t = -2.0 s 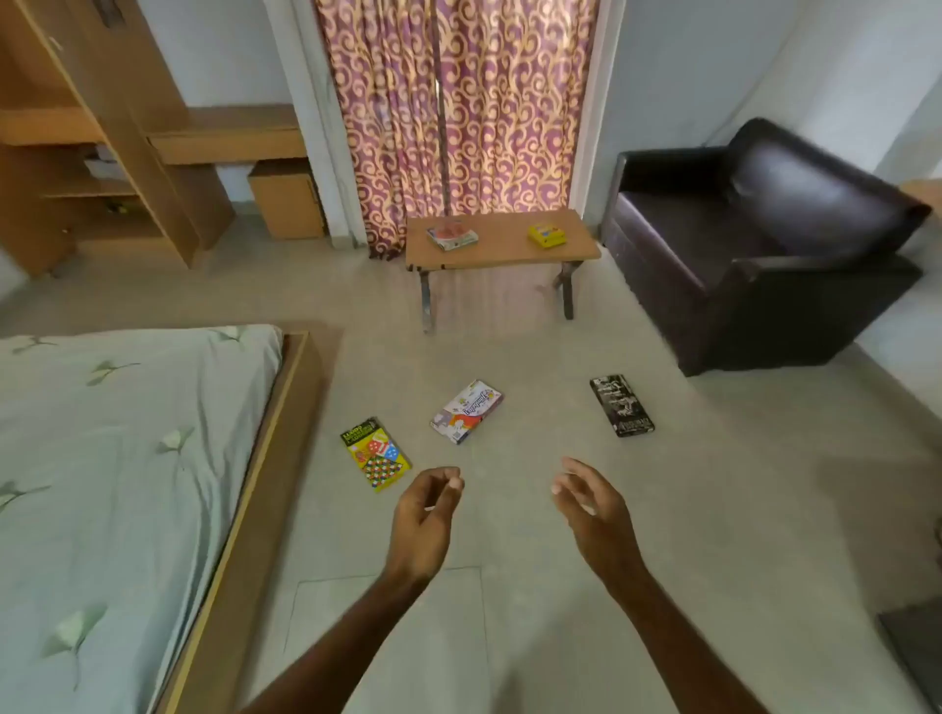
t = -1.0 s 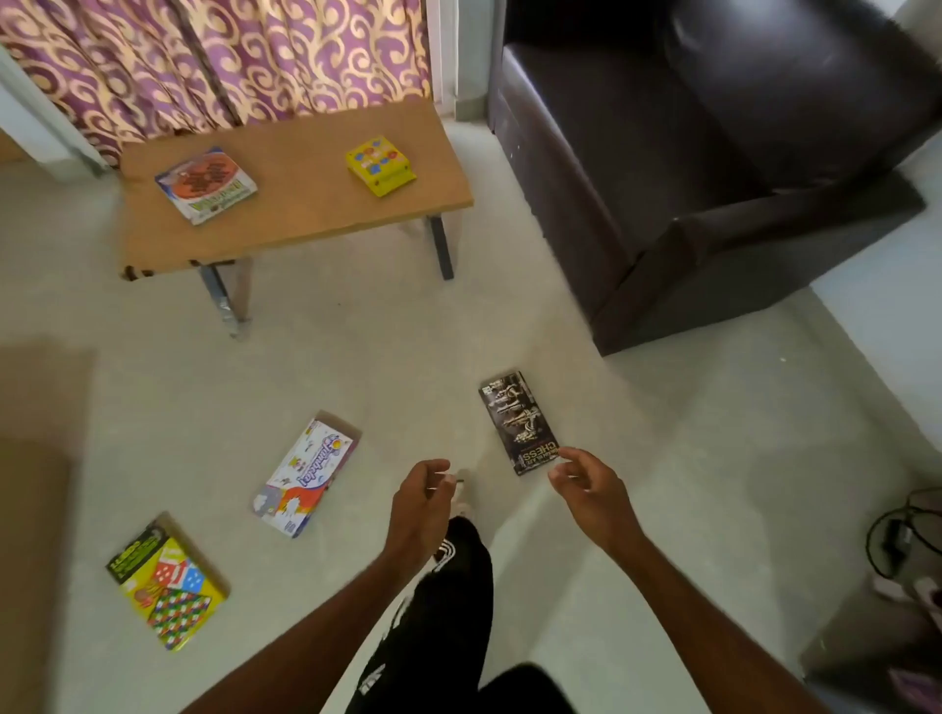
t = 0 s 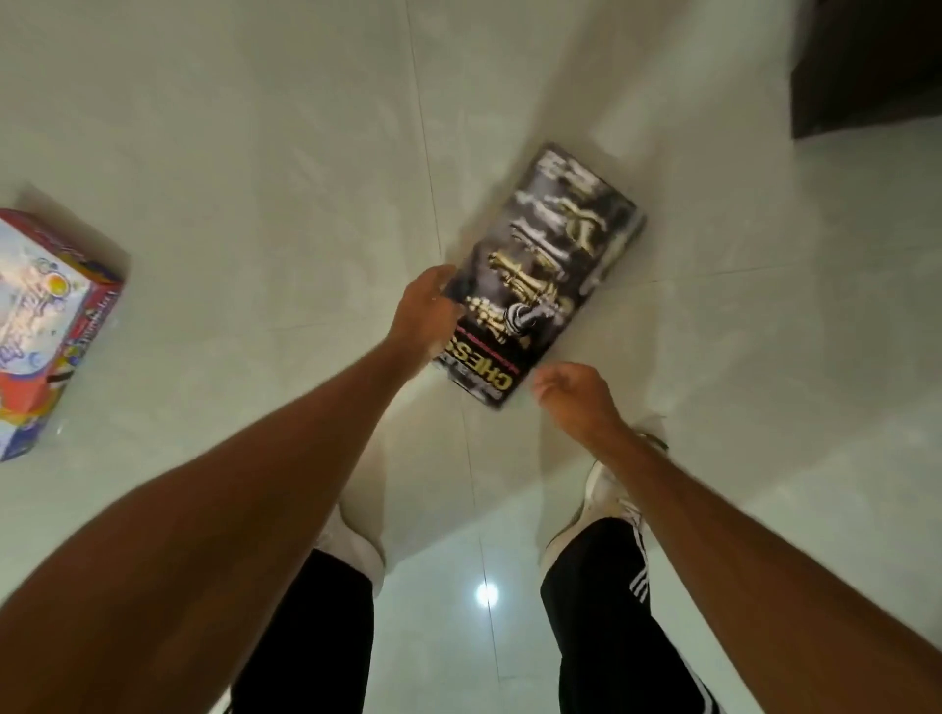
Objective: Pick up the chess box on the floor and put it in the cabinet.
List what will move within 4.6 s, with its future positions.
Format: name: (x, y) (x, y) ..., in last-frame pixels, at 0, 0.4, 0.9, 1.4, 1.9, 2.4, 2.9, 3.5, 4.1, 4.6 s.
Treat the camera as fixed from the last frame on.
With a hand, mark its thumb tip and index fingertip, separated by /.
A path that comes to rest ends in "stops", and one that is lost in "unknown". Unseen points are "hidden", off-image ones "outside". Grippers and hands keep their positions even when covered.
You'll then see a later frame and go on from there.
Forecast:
black chess box: (536, 275) (542, 294) (479, 362) (96, 250) hidden hidden hidden hidden hidden hidden
left hand: (455, 313)/(466, 284) (443, 366)/(450, 367) (435, 375)/(446, 354) outside unknown
right hand: (542, 385)/(538, 388) (550, 364)/(553, 282) (497, 379)/(524, 337) (239, 284)/(201, 96) unknown

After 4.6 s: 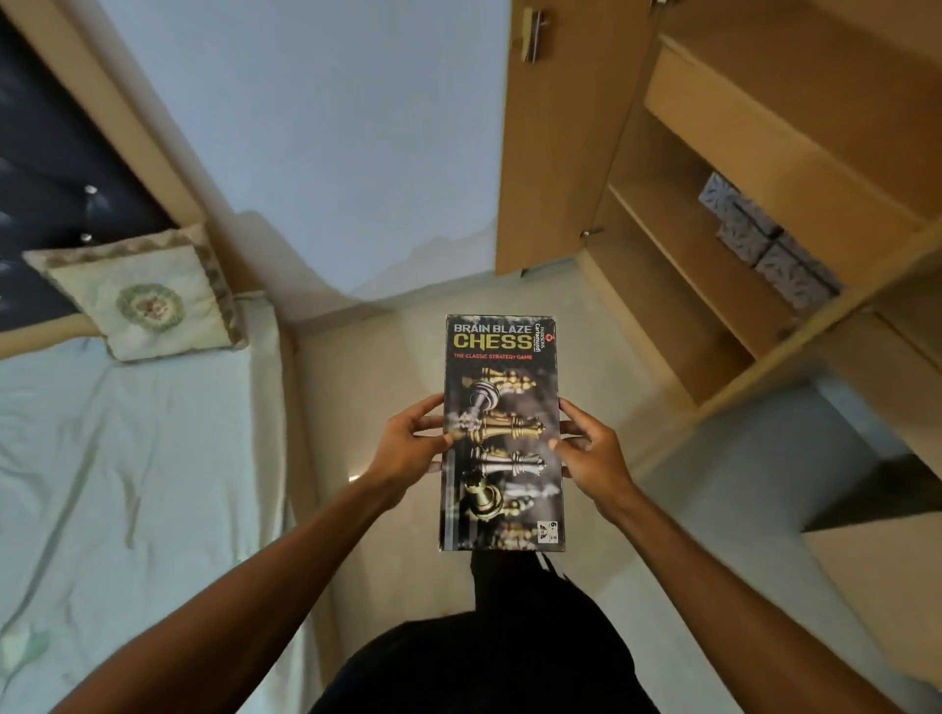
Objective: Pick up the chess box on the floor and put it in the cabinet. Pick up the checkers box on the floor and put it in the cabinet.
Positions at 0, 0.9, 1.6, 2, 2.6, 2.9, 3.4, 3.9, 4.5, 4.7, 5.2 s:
black chess box: (502, 431) (614, 143) (731, 64) (747, 32) (747, 20) stops
left hand: (458, 437)/(450, 394) (589, 103)/(598, 83) (729, 39)/(735, 24) (710, 29)/(716, 17) (698, 26)/(705, 12) (649, 51)/(651, 45) (507, 137)/(500, 129) (381, 325)/(367, 326) outside outside unknown
right hand: (548, 440)/(557, 401) (646, 122)/(647, 109) (764, 45)/(763, 39) (752, 36)/(745, 29) (731, 39)/(728, 25) (700, 40)/(692, 36) (544, 122)/(534, 118) (382, 273)/(368, 277) outside outside unknown

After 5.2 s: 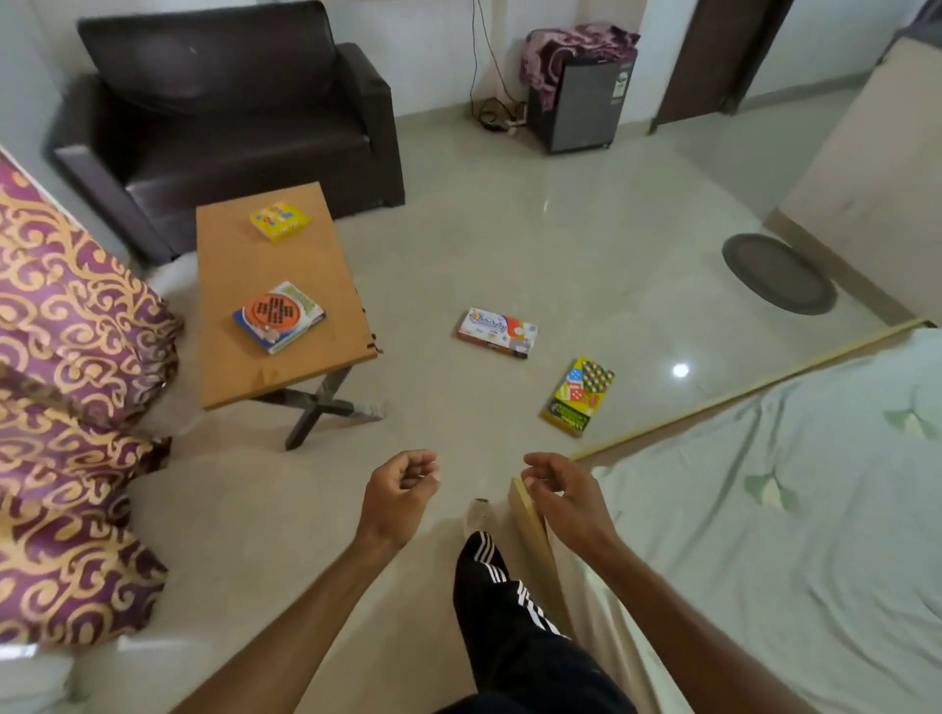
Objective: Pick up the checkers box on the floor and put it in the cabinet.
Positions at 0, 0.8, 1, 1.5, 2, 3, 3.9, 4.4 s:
white Tambola game box: (496, 333) (496, 333) (496, 333) (503, 331) (528, 284) (462, 401) outside hidden
left hand: (437, 475)/(438, 458) (480, 208)/(485, 208) (490, 234)/(494, 239) (501, 326)/(509, 321) (518, 276)/(528, 276) (478, 379)/(516, 403) unknown
right hand: (530, 482)/(523, 463) (517, 231)/(518, 228) (514, 261)/(515, 260) (489, 339)/(496, 339) (518, 296)/(533, 295) (432, 424)/(459, 442) unknown

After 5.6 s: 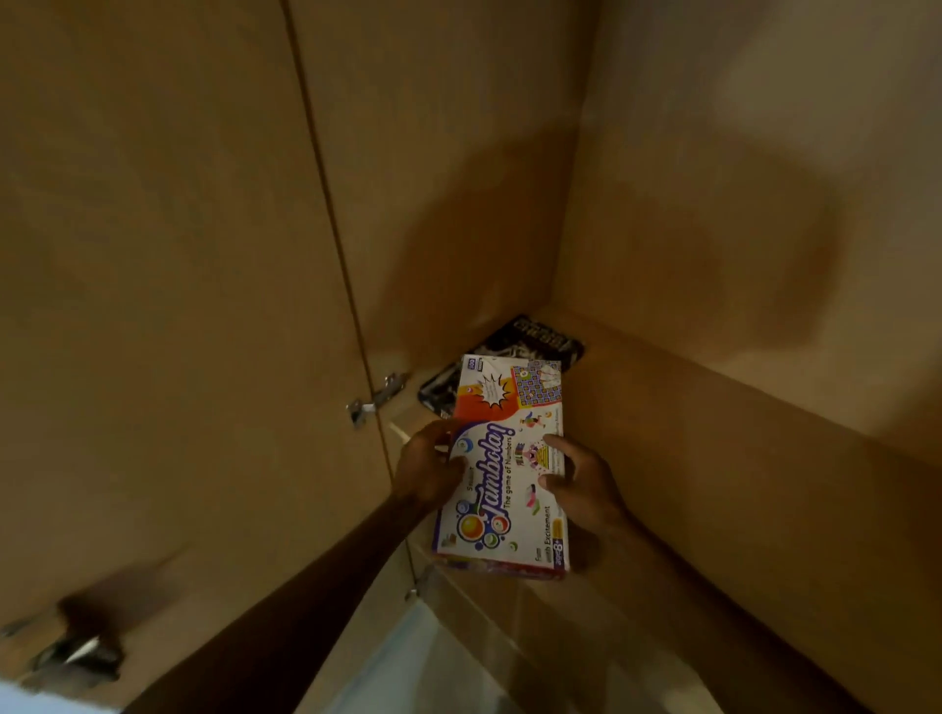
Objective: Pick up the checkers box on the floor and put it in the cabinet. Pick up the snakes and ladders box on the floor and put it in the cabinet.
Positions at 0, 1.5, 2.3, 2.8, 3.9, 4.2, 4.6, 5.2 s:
white Tambola game box: (505, 464) (506, 372) stops
left hand: (461, 461)/(464, 429) (404, 512)/(403, 488) unknown
right hand: (542, 480)/(545, 439) (476, 476)/(467, 460) unknown

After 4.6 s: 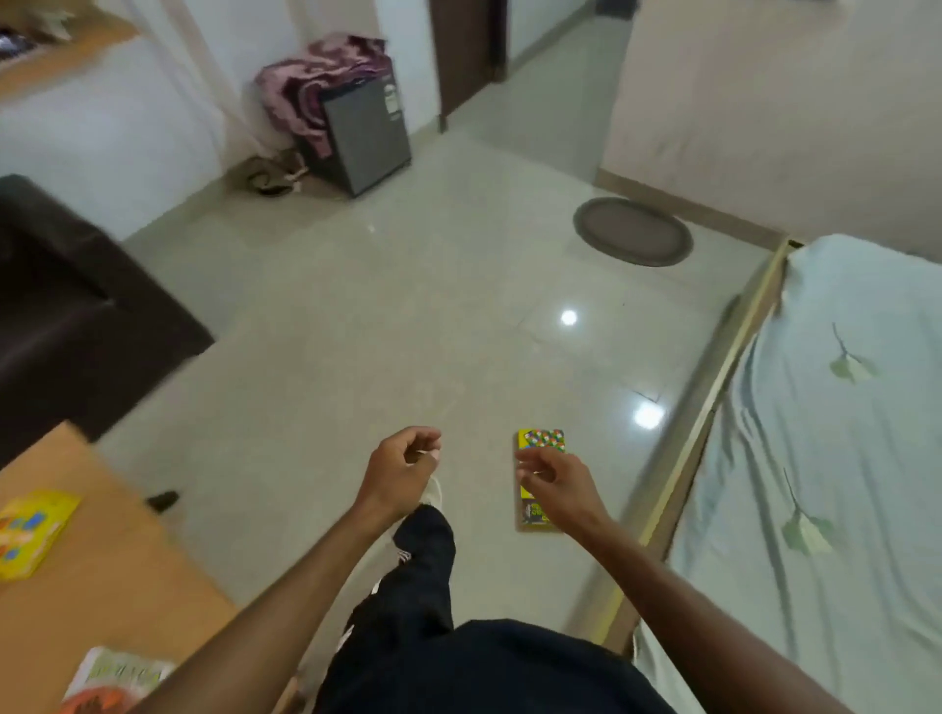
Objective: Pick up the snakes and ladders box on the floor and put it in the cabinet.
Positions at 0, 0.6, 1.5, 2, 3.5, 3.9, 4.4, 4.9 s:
yellow Ludo snakes and ladders box: (540, 474) (540, 474) (546, 480) (552, 493) hidden hidden hidden hidden
left hand: (434, 452)/(443, 436) (583, 352)/(593, 356) (557, 468)/(564, 483) (564, 478)/(575, 497) unknown
right hand: (523, 476)/(516, 461) (603, 431)/(613, 426) (535, 462)/(532, 483) (529, 468)/(532, 500) unknown

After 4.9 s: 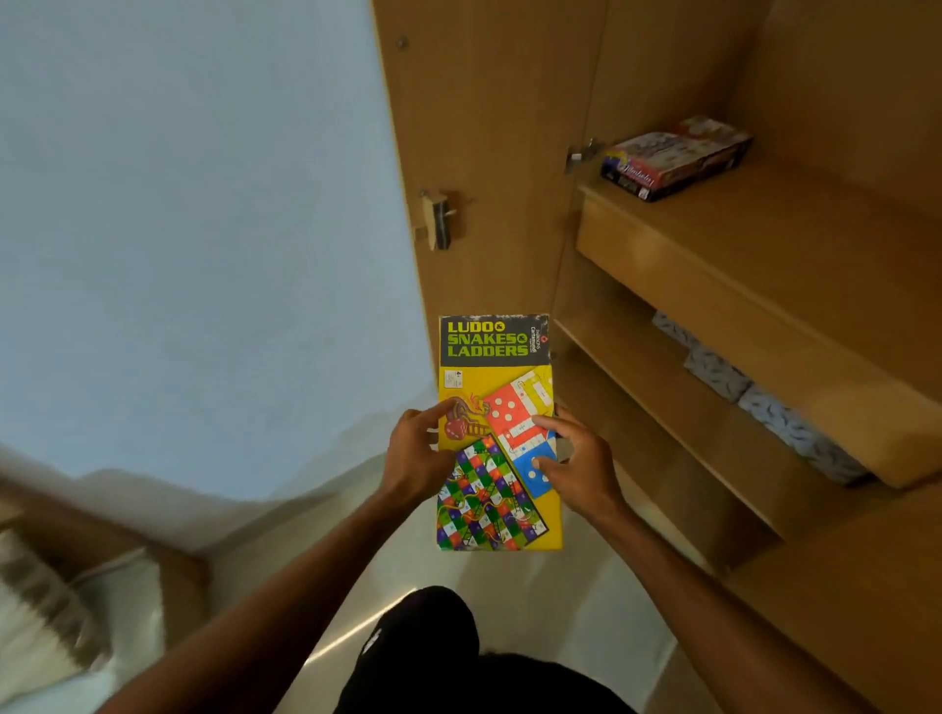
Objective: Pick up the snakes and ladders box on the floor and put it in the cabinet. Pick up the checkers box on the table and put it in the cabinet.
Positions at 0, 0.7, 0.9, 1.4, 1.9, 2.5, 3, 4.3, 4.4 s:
yellow Ludo snakes and ladders box: (497, 431) (659, 172) (682, 139) (704, 103) (705, 97) (692, 108) hidden hidden hidden
left hand: (475, 445)/(454, 402) (641, 179)/(647, 164) (670, 156)/(664, 143) (651, 152)/(653, 137) (626, 159)/(639, 139) (557, 259)/(555, 247) (397, 487)/(380, 474) unknown
right hand: (535, 460)/(535, 423) (680, 221)/(685, 197) (697, 182)/(704, 165) (692, 162)/(698, 145) (668, 172)/(664, 154) (605, 234)/(595, 223) (432, 423)/(411, 414) unknown

